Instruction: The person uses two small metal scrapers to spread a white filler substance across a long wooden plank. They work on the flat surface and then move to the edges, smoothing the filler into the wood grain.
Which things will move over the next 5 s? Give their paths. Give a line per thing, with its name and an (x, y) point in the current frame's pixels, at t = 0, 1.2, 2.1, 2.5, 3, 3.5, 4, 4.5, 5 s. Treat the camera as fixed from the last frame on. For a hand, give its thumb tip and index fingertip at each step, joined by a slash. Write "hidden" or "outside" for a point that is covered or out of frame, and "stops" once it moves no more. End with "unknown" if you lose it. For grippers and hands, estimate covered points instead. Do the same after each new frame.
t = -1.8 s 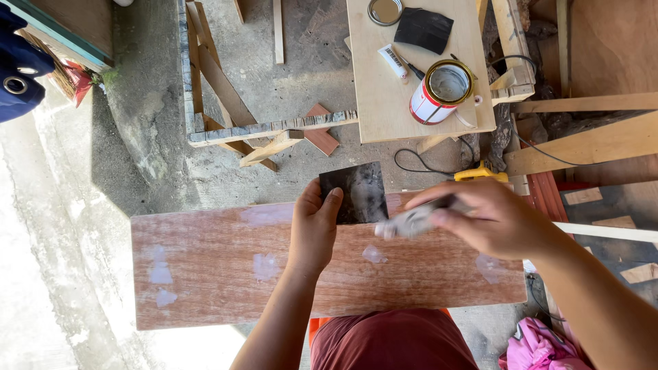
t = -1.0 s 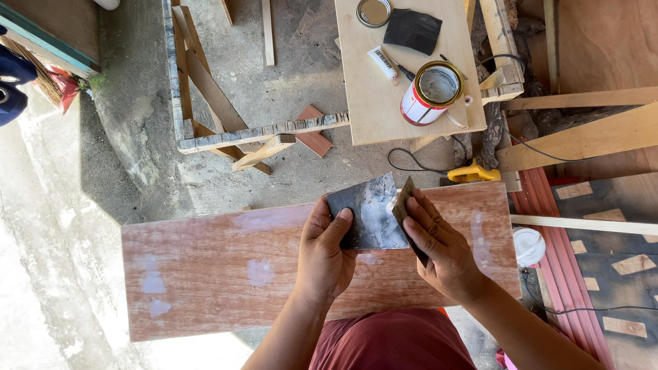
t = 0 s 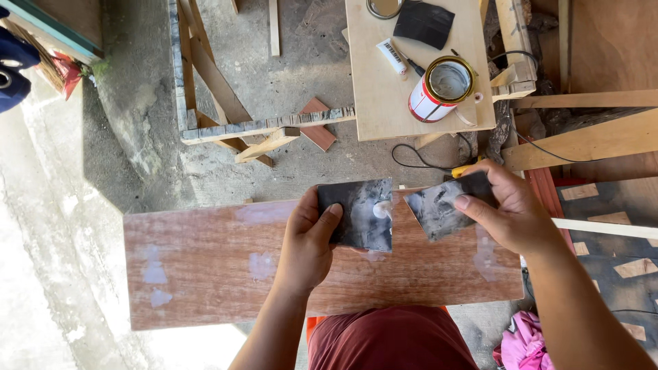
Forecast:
small dark metal scraper: (356, 214) (367, 236) (370, 221) (366, 214) (370, 223) (363, 221) (368, 226) stops
small dark metal scraper: (450, 205) (420, 236) (421, 231) (468, 223) (430, 228) (420, 227) (418, 223) stops
left hand: (336, 209)/(343, 196) (357, 224)/(368, 222) (355, 214)/(357, 207) (343, 205)/(349, 194) (354, 216)/(366, 209) (351, 210)/(357, 209) (357, 213)/(362, 211) (355, 215)/(359, 213) (361, 211)/(364, 212)
right hand: (459, 203)/(457, 190) (431, 230)/(419, 216) (410, 257)/(413, 246) (479, 207)/(482, 186) (442, 230)/(432, 207) (421, 249)/(403, 242) (431, 235)/(402, 231) (428, 250)/(406, 242) (434, 227)/(402, 229)

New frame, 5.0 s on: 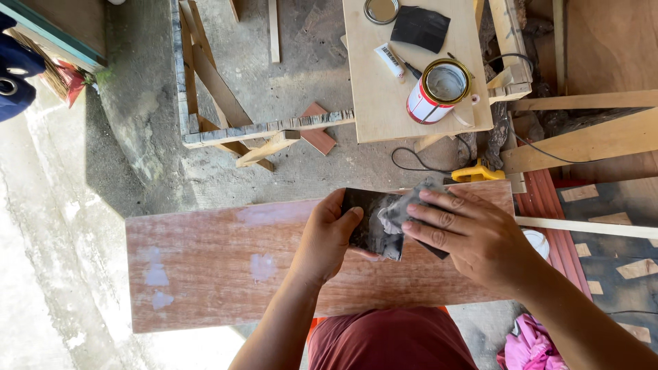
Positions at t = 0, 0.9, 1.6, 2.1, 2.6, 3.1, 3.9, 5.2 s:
small dark metal scraper: (372, 223) (367, 211) (365, 215) (370, 212) (379, 207) (389, 198) (387, 203) (381, 203)
small dark metal scraper: (422, 217) (414, 203) (419, 216) (414, 200) (426, 202) (446, 192) (437, 196) (421, 202)
left hand: (362, 210)/(365, 210) (357, 202)/(361, 200) (355, 202)/(359, 197) (361, 205)/(366, 203) (370, 195)/(375, 191) (380, 189)/(385, 184) (377, 195)/(384, 195) (367, 194)/(377, 188)
right hand: (434, 223)/(403, 226) (425, 221)/(398, 217) (428, 229)/(403, 227) (425, 217)/(401, 216) (447, 213)/(409, 214) (458, 208)/(430, 206) (446, 209)/(419, 205) (432, 193)/(418, 187)

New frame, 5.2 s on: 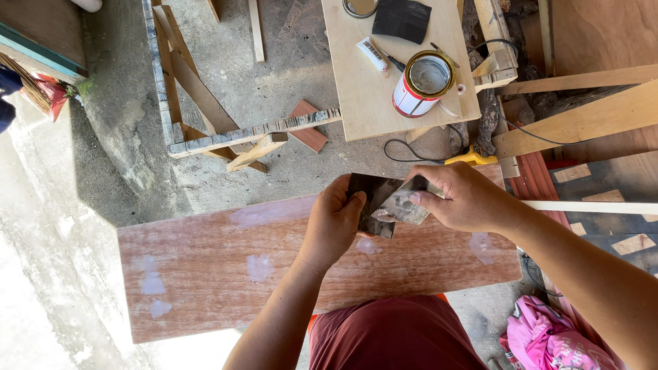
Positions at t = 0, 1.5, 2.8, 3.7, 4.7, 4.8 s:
small dark metal scraper: (370, 202) (367, 200) (362, 202) (368, 209) (367, 214) (366, 216)
small dark metal scraper: (408, 200) (463, 193) (413, 195) (418, 203) (415, 213) (416, 210)
right hand: (419, 191)/(404, 186) (469, 191)/(461, 173) (416, 222)/(397, 215) (424, 221)/(404, 218) (427, 226)/(402, 229) (429, 224)/(399, 229)

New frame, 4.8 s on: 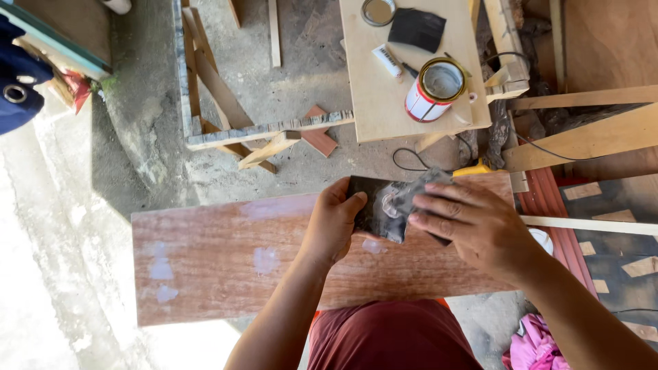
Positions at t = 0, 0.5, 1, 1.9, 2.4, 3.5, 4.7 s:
small dark metal scraper: (376, 209) (377, 212) (372, 211) (379, 208) (386, 201) (346, 168) (342, 228)
small dark metal scraper: (427, 202) (417, 208) (417, 216) (426, 214) (428, 211) (483, 253) (494, 209)
left hand: (366, 194)/(373, 191) (363, 201)/(368, 200) (363, 200)/(365, 199) (368, 195)/(372, 193) (375, 193)/(381, 191) (335, 163)/(338, 149) (335, 222)/(339, 214)
right hand: (438, 217)/(409, 220) (434, 220)/(405, 220) (428, 232)/(406, 230) (433, 228)/(409, 226) (436, 224)/(415, 222) (485, 253)/(480, 248) (509, 221)/(496, 205)

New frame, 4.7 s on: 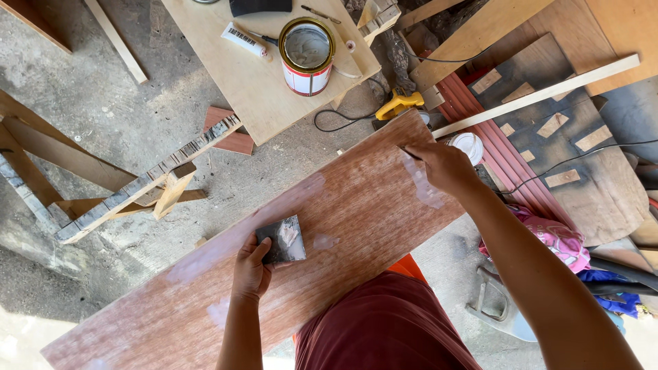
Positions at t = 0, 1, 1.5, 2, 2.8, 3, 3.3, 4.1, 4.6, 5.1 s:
small dark metal scraper: (280, 241) (284, 241) (295, 243) (324, 226) (349, 199) (334, 194) (291, 221) (278, 227) (280, 229) (289, 224)
small dark metal scraper: (410, 153) (425, 162) (410, 176) (434, 206) (396, 229) (439, 194) (434, 182) (434, 189) (422, 192) (461, 234)
left hand: (269, 239)/(270, 228) (273, 239)/(274, 228) (283, 240)/(285, 230) (311, 219)/(317, 212) (338, 195)/(348, 187) (320, 193)/(324, 181) (282, 220)/(285, 208) (268, 225)/(270, 212) (269, 225)/(270, 213) (277, 221)/(279, 210)
right hand: (428, 160)/(411, 149) (450, 175)/(424, 164) (436, 175)/(401, 171) (442, 216)/(419, 201) (406, 217)/(379, 221) (461, 199)/(429, 195) (457, 186)/(427, 181) (455, 193)/(426, 185) (445, 190)/(417, 182) (485, 239)/(448, 228)

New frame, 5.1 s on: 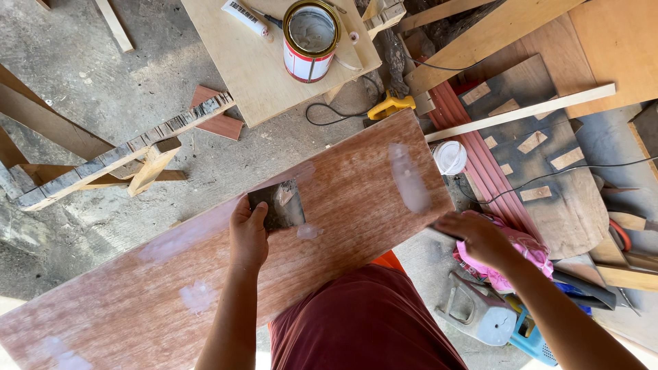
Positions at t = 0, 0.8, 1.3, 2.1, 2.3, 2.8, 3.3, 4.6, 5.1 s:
small dark metal scraper: (277, 207) (276, 216) (230, 249) (307, 274) (305, 289) (308, 280) (267, 286) (232, 317) (216, 333)
small dark metal scraper: (444, 232) (417, 203) (327, 211) (351, 204) (365, 211) (366, 230) (319, 254) (292, 282) (309, 244)
left hand: (264, 203)/(267, 191) (264, 213)/(269, 200) (218, 248)/(222, 234) (298, 264)/(294, 233) (302, 282)/(293, 235) (297, 278)/(301, 266) (252, 292)/(255, 284) (219, 320)/(223, 312) (203, 337)/(205, 331)
right hand: (466, 239)/(433, 226) (417, 210)/(414, 197) (332, 221)/(322, 206) (350, 207)/(353, 193) (365, 212)/(367, 197) (368, 234)/(366, 219) (340, 256)/(308, 248) (310, 292)/(291, 274) (320, 260)/(301, 237)

